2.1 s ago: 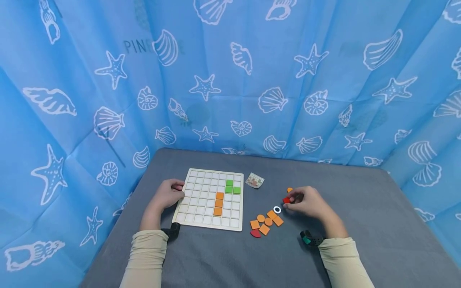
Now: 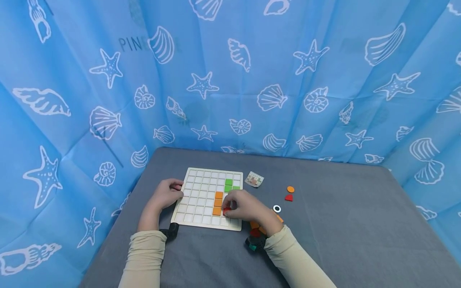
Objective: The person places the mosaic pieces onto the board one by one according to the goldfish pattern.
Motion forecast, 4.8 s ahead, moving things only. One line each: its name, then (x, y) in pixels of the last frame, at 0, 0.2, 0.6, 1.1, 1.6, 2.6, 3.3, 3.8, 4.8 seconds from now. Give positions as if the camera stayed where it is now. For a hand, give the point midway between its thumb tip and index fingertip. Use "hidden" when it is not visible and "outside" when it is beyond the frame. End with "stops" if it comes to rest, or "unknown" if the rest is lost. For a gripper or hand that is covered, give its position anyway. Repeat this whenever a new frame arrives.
orange square tile: (279, 219) (279, 219) (279, 219) (279, 219) (279, 219) (279, 219) (278, 220) (280, 218) (220, 194)
right hand: (228, 212) (227, 212) (227, 212) (228, 213) (227, 213) (282, 218) (281, 221) (283, 219) (224, 195)

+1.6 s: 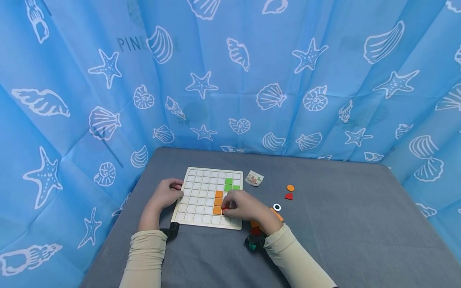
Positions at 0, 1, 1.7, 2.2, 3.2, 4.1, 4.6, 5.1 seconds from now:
orange square tile: (279, 218) (279, 218) (278, 219) (280, 216) (220, 193) (212, 193) stops
right hand: (227, 212) (282, 216) (281, 220) (283, 218) (224, 194) (214, 194) (233, 185) (262, 201)

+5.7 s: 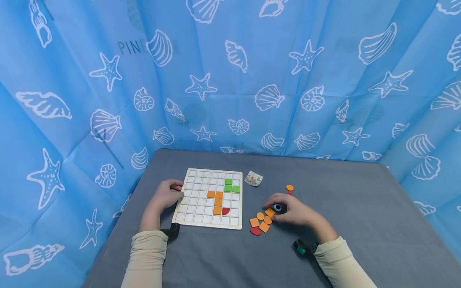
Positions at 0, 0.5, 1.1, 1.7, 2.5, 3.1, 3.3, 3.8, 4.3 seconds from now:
orange square tile: (269, 212) (270, 212) (271, 213) (268, 210) (232, 200) (208, 200) stops
right hand: (272, 213) (273, 214) (274, 215) (271, 211) (234, 202) (210, 202) (211, 203) (213, 202) (217, 198)

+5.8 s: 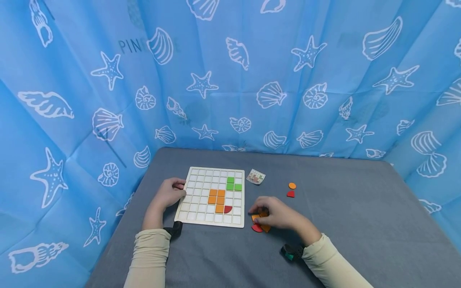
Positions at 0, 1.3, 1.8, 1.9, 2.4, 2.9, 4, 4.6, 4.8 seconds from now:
orange square tile: (256, 218) (256, 215) (245, 210) (240, 207) (214, 206) (211, 208) stops
right hand: (256, 219) (257, 218) (246, 212) (240, 210) (215, 209) (215, 209) (248, 192) (293, 195) (296, 195)

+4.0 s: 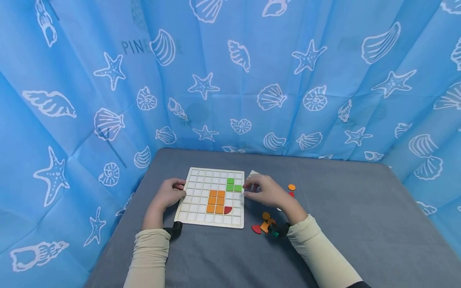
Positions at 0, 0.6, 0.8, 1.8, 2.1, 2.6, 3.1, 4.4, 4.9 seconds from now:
red quarter-circle tile: (292, 194) (290, 195) (290, 195) (280, 193) (279, 193) (272, 192) (224, 196) (202, 207) (202, 208)
right hand: (248, 193) (293, 196) (295, 196) (280, 195) (280, 195) (275, 195) (228, 198) (204, 210) (214, 204)

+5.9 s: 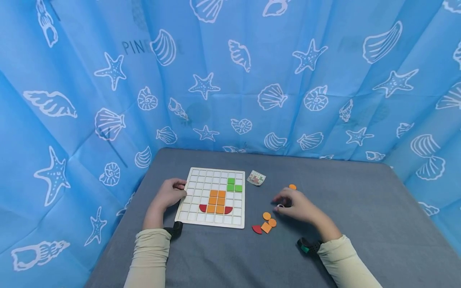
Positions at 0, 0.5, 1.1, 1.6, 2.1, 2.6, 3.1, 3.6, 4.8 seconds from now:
black and white eye tile: (280, 206) (281, 210) (269, 206) (231, 199) (209, 199) (204, 199) stops
right hand: (278, 206) (283, 210) (272, 207) (234, 201) (210, 201) (205, 201) (206, 201) (206, 200) (251, 207)

